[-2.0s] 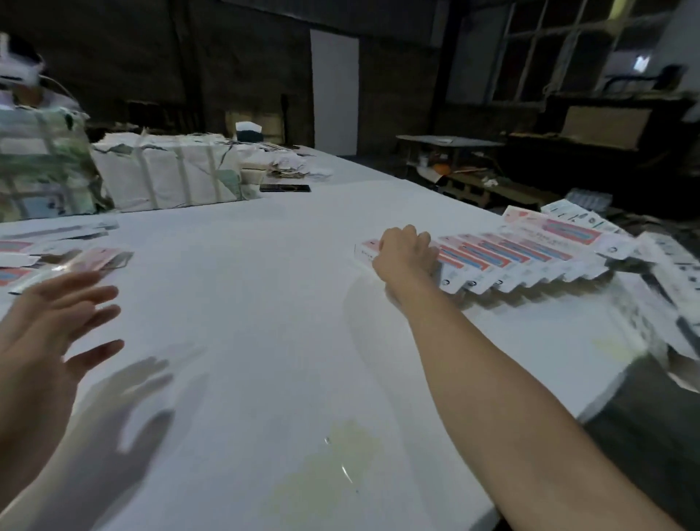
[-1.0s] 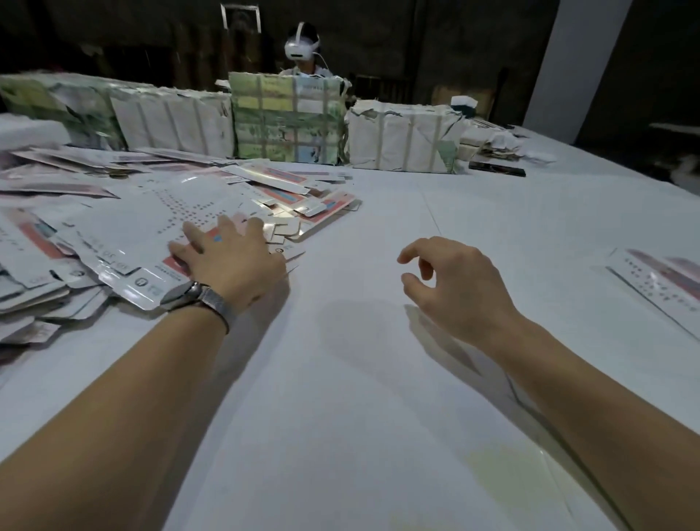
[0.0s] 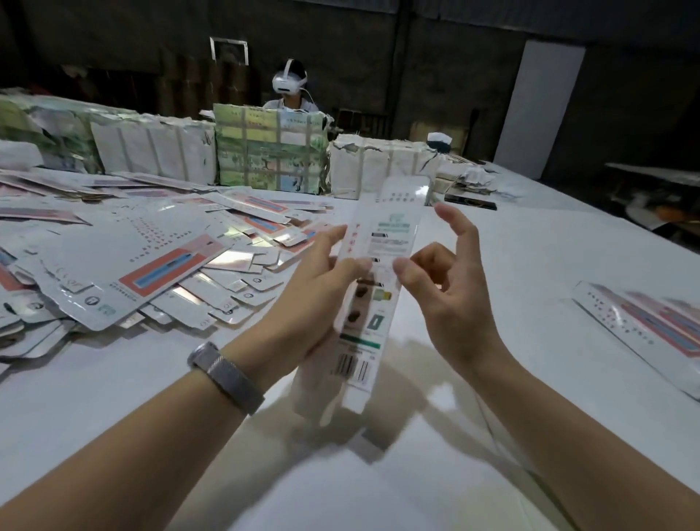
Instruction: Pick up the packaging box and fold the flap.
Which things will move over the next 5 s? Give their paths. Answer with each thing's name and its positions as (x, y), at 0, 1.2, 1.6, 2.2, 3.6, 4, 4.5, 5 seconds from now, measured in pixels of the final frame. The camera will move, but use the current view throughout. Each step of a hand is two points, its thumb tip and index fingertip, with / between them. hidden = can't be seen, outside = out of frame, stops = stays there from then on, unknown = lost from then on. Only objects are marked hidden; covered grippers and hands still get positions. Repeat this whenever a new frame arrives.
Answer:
white and red toothbrush box: (361, 296) (372, 355) (386, 367) (408, 363) (406, 351) (401, 357) (399, 359) (400, 369)
left hand: (368, 258)/(368, 227) (374, 260)/(413, 295) (389, 272)/(429, 313) (439, 323)/(431, 307) (369, 297)/(374, 233) (379, 306)/(392, 245) (387, 304)/(384, 230) (399, 321)/(409, 245)
right hand: (400, 259)/(427, 207) (396, 255)/(395, 251) (416, 253)/(422, 287) (426, 228)/(433, 241) (383, 275)/(387, 231) (394, 264)/(393, 250) (405, 277)/(403, 239) (416, 265)/(404, 254)

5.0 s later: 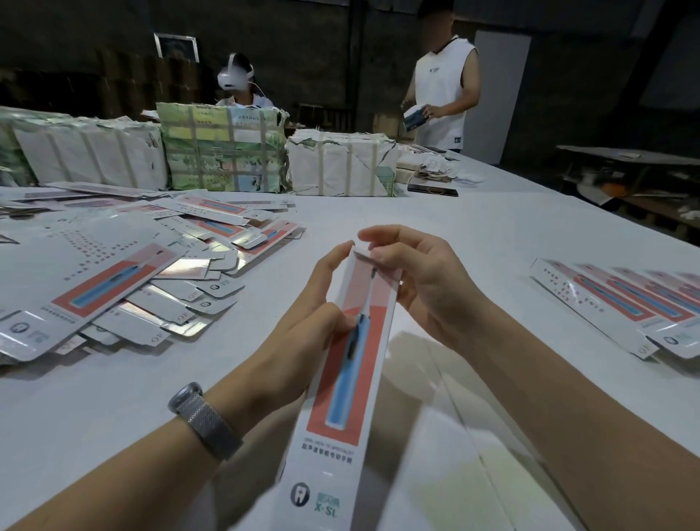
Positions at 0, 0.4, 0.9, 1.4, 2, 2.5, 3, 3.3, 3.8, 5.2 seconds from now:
white and red toothbrush box: (345, 370) (342, 373) (337, 369) (377, 340) (583, 309) (565, 304) stops
white and red toothbrush box: hidden hidden hidden hidden hidden hidden (119, 279) (190, 252) (356, 286) (350, 334)
left hand: (357, 317)/(363, 237) (351, 323)/(368, 234) (333, 312)/(348, 250) (337, 285)/(333, 229) (299, 283)/(325, 265) (250, 261)/(257, 248) (161, 296)/(162, 272) (192, 250)/(207, 226) (333, 266)/(343, 239) (341, 260)/(393, 295)
right hand: (372, 258)/(359, 247) (379, 254)/(371, 257) (365, 251)/(349, 246) (348, 247)/(350, 213) (515, 283)/(519, 275) (426, 256)/(416, 248) (365, 306)/(348, 310) (360, 295)/(344, 291) (384, 234)/(427, 185) (380, 224)/(381, 245)

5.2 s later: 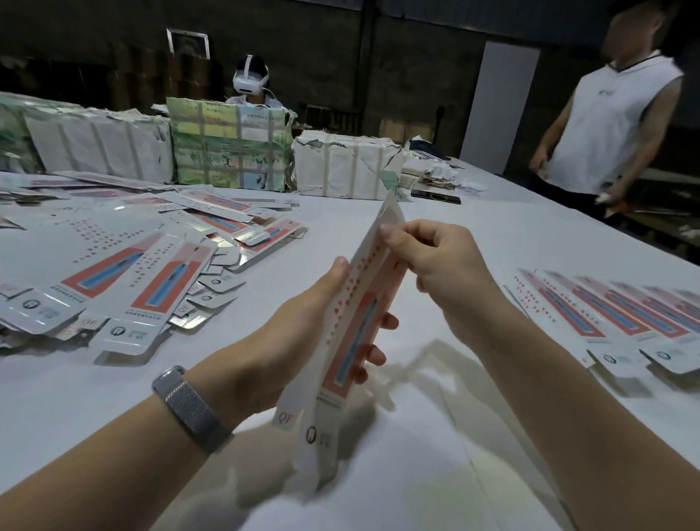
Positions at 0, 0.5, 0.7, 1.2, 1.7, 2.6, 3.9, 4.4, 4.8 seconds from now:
white and red toothbrush box: (348, 334) (361, 329) (358, 326) (362, 327) (335, 326) (344, 355) (341, 375) (324, 367) (351, 343)
left hand: (343, 260)/(392, 297) (379, 259)/(402, 320) (385, 269)/(389, 307) (374, 286)/(367, 299) (343, 280)/(320, 184) (356, 271)/(349, 234) (357, 286)/(357, 225) (341, 281)/(338, 238) (340, 244)/(327, 221)
right hand: (383, 227)/(383, 248) (408, 224)/(413, 248) (398, 218)/(407, 242) (351, 258)/(388, 187) (352, 243)/(379, 184) (368, 261)/(367, 220) (368, 244)/(361, 250) (366, 235)/(337, 240) (334, 268)/(340, 223)

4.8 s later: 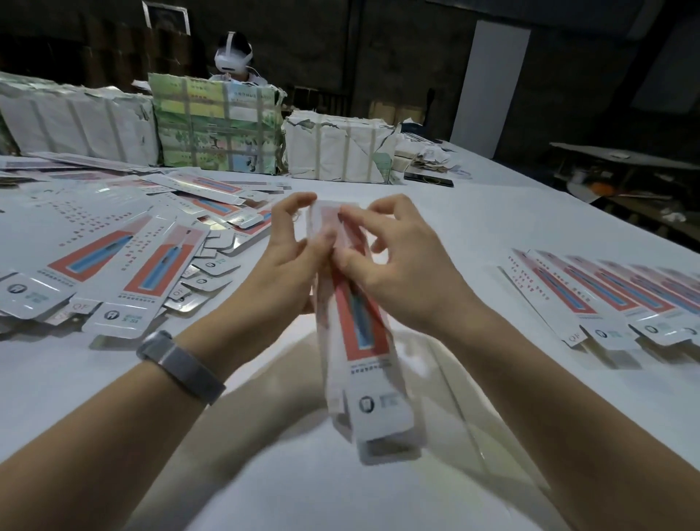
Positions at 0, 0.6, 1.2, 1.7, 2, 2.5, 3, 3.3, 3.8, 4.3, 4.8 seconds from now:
white and red toothbrush box: (359, 317) (551, 292) (537, 290) stops
white and red toothbrush box: (153, 274) (153, 274) (154, 252) (184, 259) (297, 245) (371, 273) (370, 289) (369, 287) (362, 324) (389, 329) (381, 310)
left hand: (342, 222)/(328, 198) (304, 258)/(315, 244) (221, 277)/(195, 245) (227, 257)/(231, 228) (310, 231)/(315, 179) (373, 246)/(384, 205) (383, 281)/(359, 219) (352, 286)/(385, 214) (354, 230)/(394, 258) (372, 239)/(416, 281) (345, 217)/(391, 258)
right hand: (335, 246)/(340, 201) (512, 270)/(506, 258) (362, 271)/(358, 265) (356, 274)/(349, 269) (360, 228)/(366, 188) (376, 203)/(379, 167) (386, 218)/(392, 166) (374, 207)/(375, 167) (370, 207)/(373, 216) (390, 218)/(401, 239) (386, 185)/(387, 189)

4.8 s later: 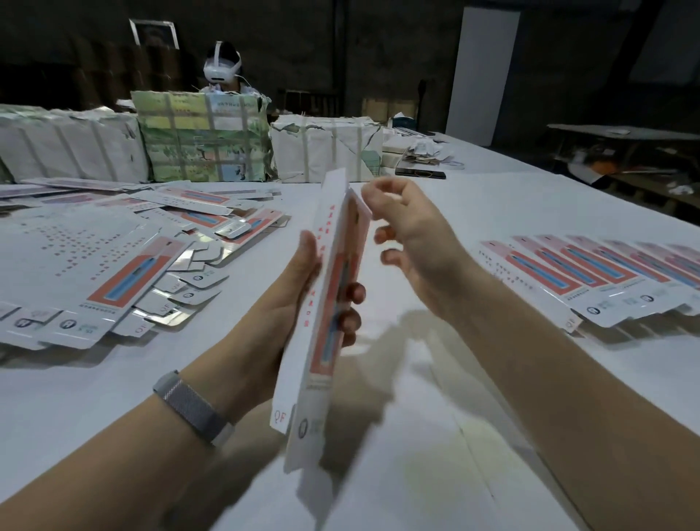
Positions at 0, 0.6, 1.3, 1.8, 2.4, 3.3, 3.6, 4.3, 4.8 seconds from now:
white and red toothbrush box: (326, 317) (330, 329) (310, 336) (317, 347) (322, 363) (310, 360) (303, 356) (343, 307) (529, 275)
left hand: (310, 221)/(367, 259) (331, 241)/(296, 206) (307, 240)/(309, 212) (326, 250)/(323, 219) (332, 265)/(335, 226) (322, 260)/(325, 226) (316, 258)/(320, 223) (286, 212)/(294, 188) (304, 251)/(326, 240)
right hand: (355, 185)/(361, 189) (337, 212)/(348, 164) (332, 227)/(318, 226) (347, 243)/(352, 189) (344, 230)/(342, 230) (346, 230)/(328, 230) (340, 229)/(321, 228) (302, 281)/(318, 184) (481, 263)/(480, 252)

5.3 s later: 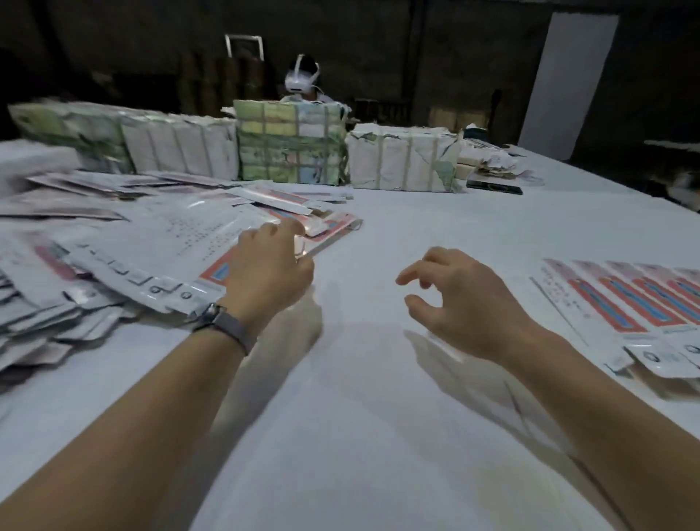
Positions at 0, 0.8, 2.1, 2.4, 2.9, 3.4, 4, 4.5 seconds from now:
white and red toothbrush box: (230, 266) (380, 232) (401, 322) (397, 320) (405, 327) (407, 311) (413, 304) (424, 333)
left hand: (298, 258)/(298, 231) (365, 238)/(376, 203) (419, 293)/(435, 263) (408, 240)/(451, 283) (434, 247)/(457, 296) (430, 257)/(436, 268) (404, 243)/(376, 190) (410, 255)/(414, 216)
right hand: (407, 293)/(396, 281) (410, 262)/(408, 237) (432, 232)/(426, 213) (443, 216)/(438, 238) (463, 208)/(468, 240) (418, 233)/(398, 217) (420, 231)/(431, 182) (435, 245)/(424, 224)

